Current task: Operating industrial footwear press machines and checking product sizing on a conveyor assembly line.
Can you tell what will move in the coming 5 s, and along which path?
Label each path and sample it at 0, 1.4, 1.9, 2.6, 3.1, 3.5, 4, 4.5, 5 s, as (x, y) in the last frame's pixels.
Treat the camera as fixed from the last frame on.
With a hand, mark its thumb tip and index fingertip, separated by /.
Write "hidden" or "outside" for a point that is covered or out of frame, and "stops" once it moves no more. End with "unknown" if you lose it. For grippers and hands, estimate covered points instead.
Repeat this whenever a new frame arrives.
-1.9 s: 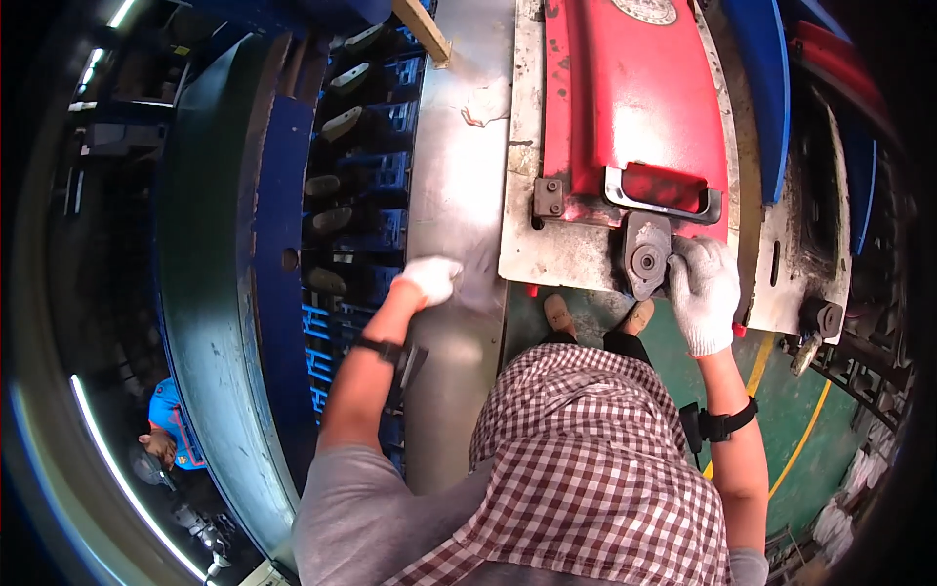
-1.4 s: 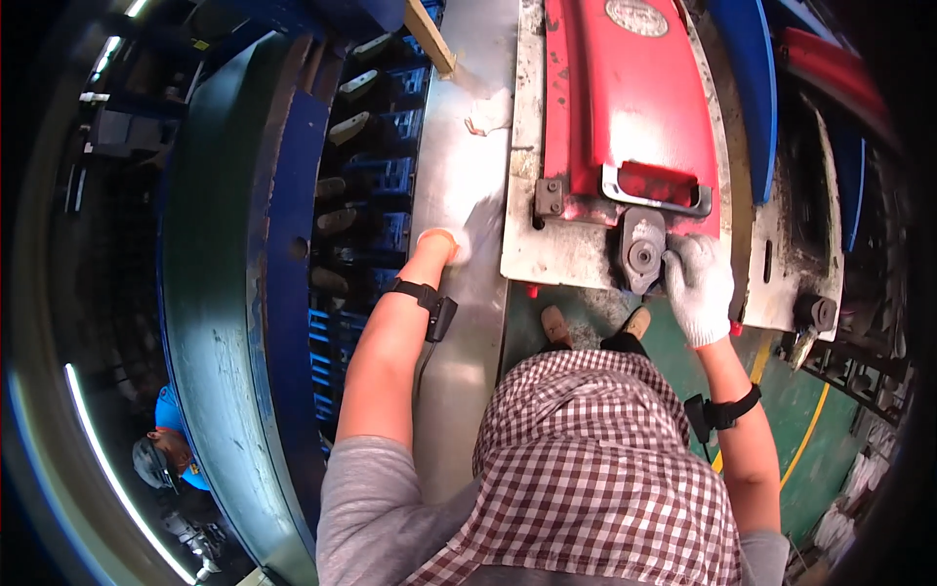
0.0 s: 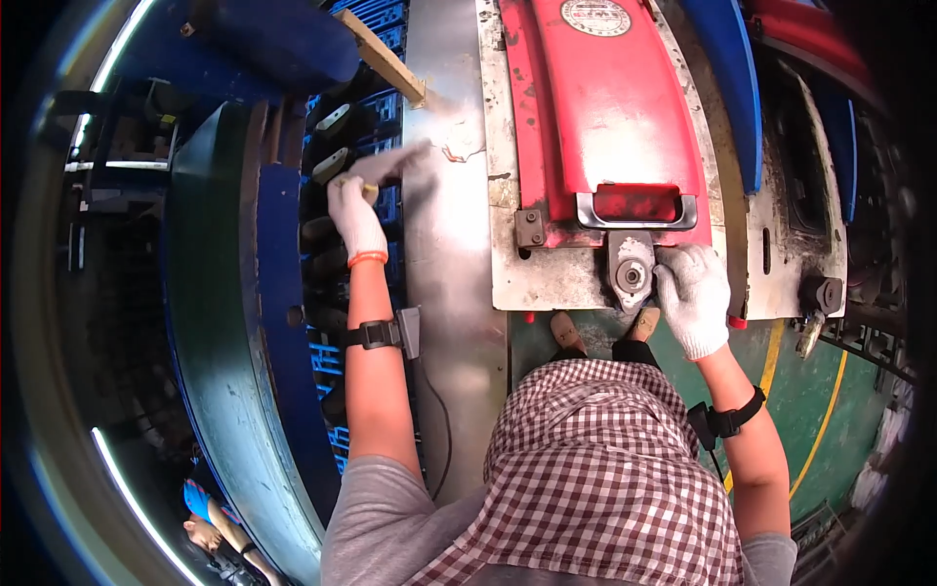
grey work glove with yellow cuff: (398, 168) (448, 182) (448, 182) hidden hidden hidden hidden hidden (463, 164)
black leather shoe: hidden (350, 380) (438, 357) (822, 182) (796, 135) (802, 152) hidden hidden hidden
red press lid: (813, 32) (813, 32) (813, 32) (813, 32) hidden hidden (823, 142) (806, 136) (811, 141)
left hand: (358, 180)/(360, 173) (329, 385)/(342, 374) (427, 420)/(463, 373) (838, 207)/(805, 126) unknown
right hand: (667, 270)/(667, 259) (669, 269)/(668, 261) (659, 281)/(660, 269) (816, 210)/(830, 177) (790, 172)/(805, 141) (811, 179)/(822, 163) (798, 336)/(783, 328) (840, 321)/(827, 314) (758, 296)/(757, 280)

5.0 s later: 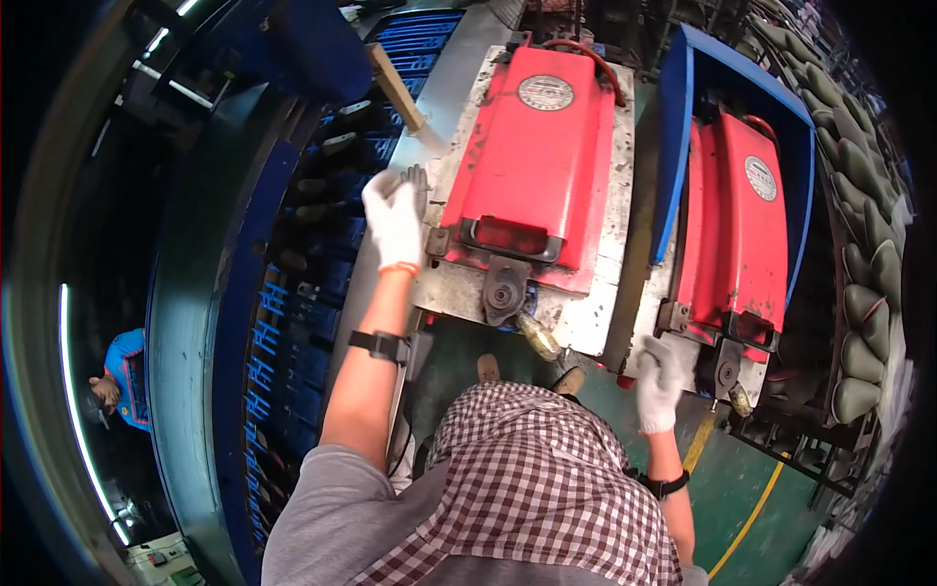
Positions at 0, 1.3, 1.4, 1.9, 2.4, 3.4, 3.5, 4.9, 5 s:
left hand: (415, 192)/(399, 181) (425, 241)/(432, 219) (420, 241)/(426, 224) (439, 263)/(420, 238) (438, 261)/(421, 238) (348, 255)/(386, 234) (344, 256)/(381, 235) (383, 324)/(360, 303) (378, 329)/(357, 311)
right hand: (644, 357)/(645, 342) (531, 337)/(537, 299) (534, 338)/(540, 300) (533, 336)/(541, 297) (531, 332)/(542, 296) (537, 330)/(550, 293) (536, 330)/(550, 293) (542, 328)/(554, 309) (542, 329)/(553, 310)

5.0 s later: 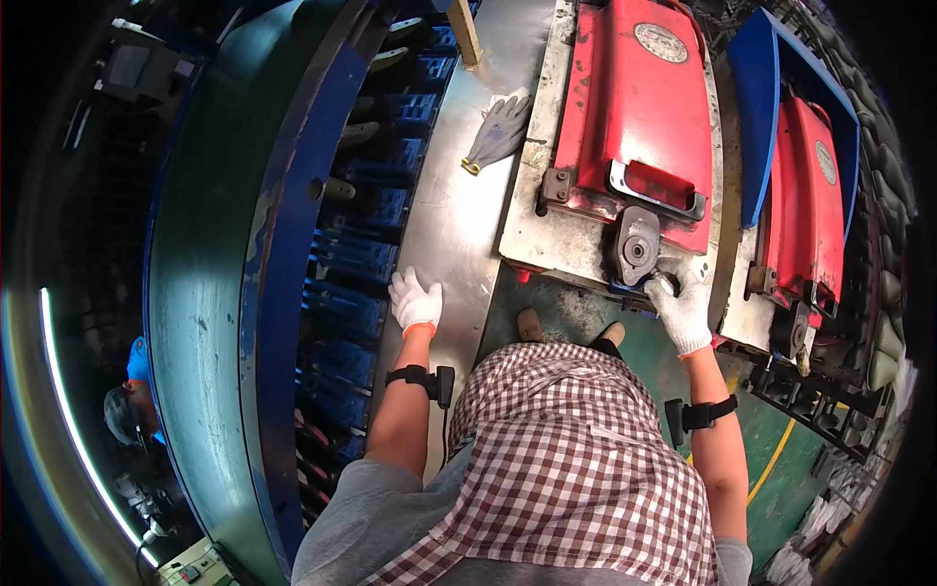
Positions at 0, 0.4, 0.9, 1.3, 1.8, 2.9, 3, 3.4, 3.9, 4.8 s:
black leather shoe: hidden hidden (321, 316) (357, 324) (412, 294) (407, 278) stops
black leather shoe: hidden hidden hidden hidden hidden hidden hidden (634, 135) (637, 122) (344, 239)
red press lid: (647, 108) (647, 108) (647, 108) (647, 108) (647, 108) (654, 104) (660, 92) (752, 55) (710, 38) (710, 38)
left hand: (436, 284)/(408, 265) (335, 307)/(332, 326) (297, 308)/(312, 308) (335, 331)/(347, 322) (423, 307)/(411, 302) (670, 207)/(673, 196) (688, 188)/(690, 173) (774, 42)/outside (528, 209)/(532, 182) (320, 225)/(333, 228)
right hand: (650, 286)/(658, 266) (663, 291)/(667, 271) (646, 297)/(653, 278) (655, 297)/(661, 278) (642, 288)/(652, 271) (585, 286)/(569, 293) (590, 305)/(589, 312) (619, 166)/(665, 122) (657, 167)/(635, 145) (610, 236)/(610, 218)

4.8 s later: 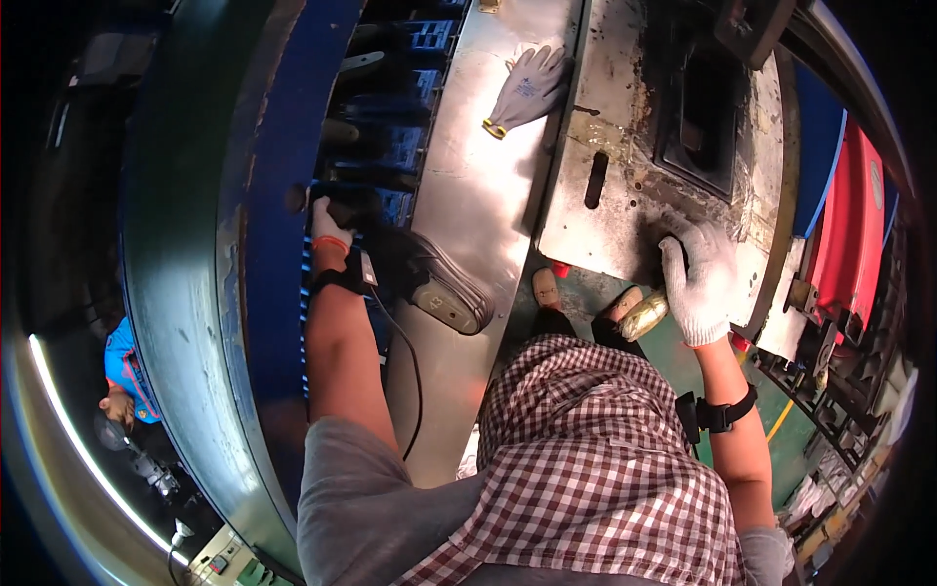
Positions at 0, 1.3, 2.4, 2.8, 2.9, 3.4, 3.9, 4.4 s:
black leather shoe: (427, 281) (675, 139) hidden hidden hidden hidden hidden hidden
red press lid: (827, 51) (827, 51) (773, 79) (718, 90) (720, 91) (705, 86) stops
rotary press latch with brass handle: (671, 256) (671, 256) (671, 256) (685, 262) (690, 263) (683, 254) stops
left hand: (317, 193)/(332, 194) (613, 156)/(514, 38) (845, 216)/(820, 171) (738, 239)/(721, 216) (737, 241)/(720, 217) (773, 241)/(775, 226) (807, 345)/(829, 334) unknown
right hand: (671, 242)/(674, 221) (702, 214)/(710, 144) (649, 339)/(642, 320) (644, 292)/(603, 272) (656, 300)/(626, 296) (820, 341)/(820, 338) (783, 380)/(787, 377) (815, 254)/(848, 237)

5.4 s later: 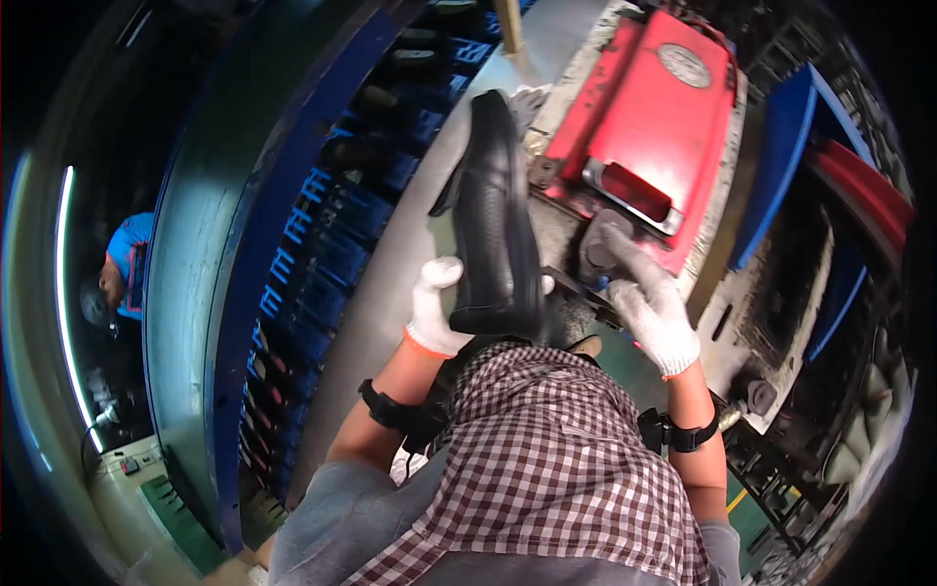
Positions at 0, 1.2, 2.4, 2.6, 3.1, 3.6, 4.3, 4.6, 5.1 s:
black leather shoe: (492, 217) (354, 208) hidden hidden hidden hidden hidden hidden hidden
left hand: (465, 270)/(530, 232) (419, 221)/(410, 211) (665, 363)/(650, 382) (700, 380)/(701, 369) (671, 501)/(684, 491) outside outside outside outside
right hand: (621, 298)/(618, 244) (629, 275)/(636, 253) (719, 414)/(727, 409) (667, 535)/(679, 506) (795, 519)/(803, 477) (788, 501)/(794, 457) (791, 474)/(802, 419) (790, 473)/(801, 416) (791, 470)/(798, 410)

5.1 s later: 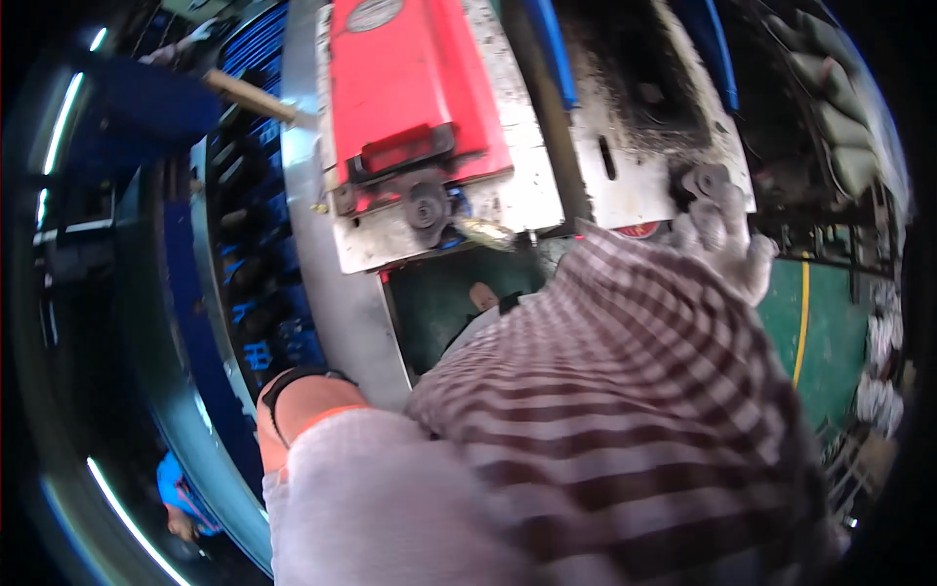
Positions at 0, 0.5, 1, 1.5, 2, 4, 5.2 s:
black leather shoe: hidden hidden hidden hidden hidden (279, 370) (645, 59)
left hand: (286, 572)/outside (275, 540)/outside (248, 515)/outside (262, 564)/outside unknown
right hand: (771, 247)/(718, 179) (757, 245)/(705, 185) (746, 242)/(695, 186) (743, 247)/(709, 195) (737, 240)/(692, 187) (476, 242)/(480, 216) (649, 77)/(668, 39)

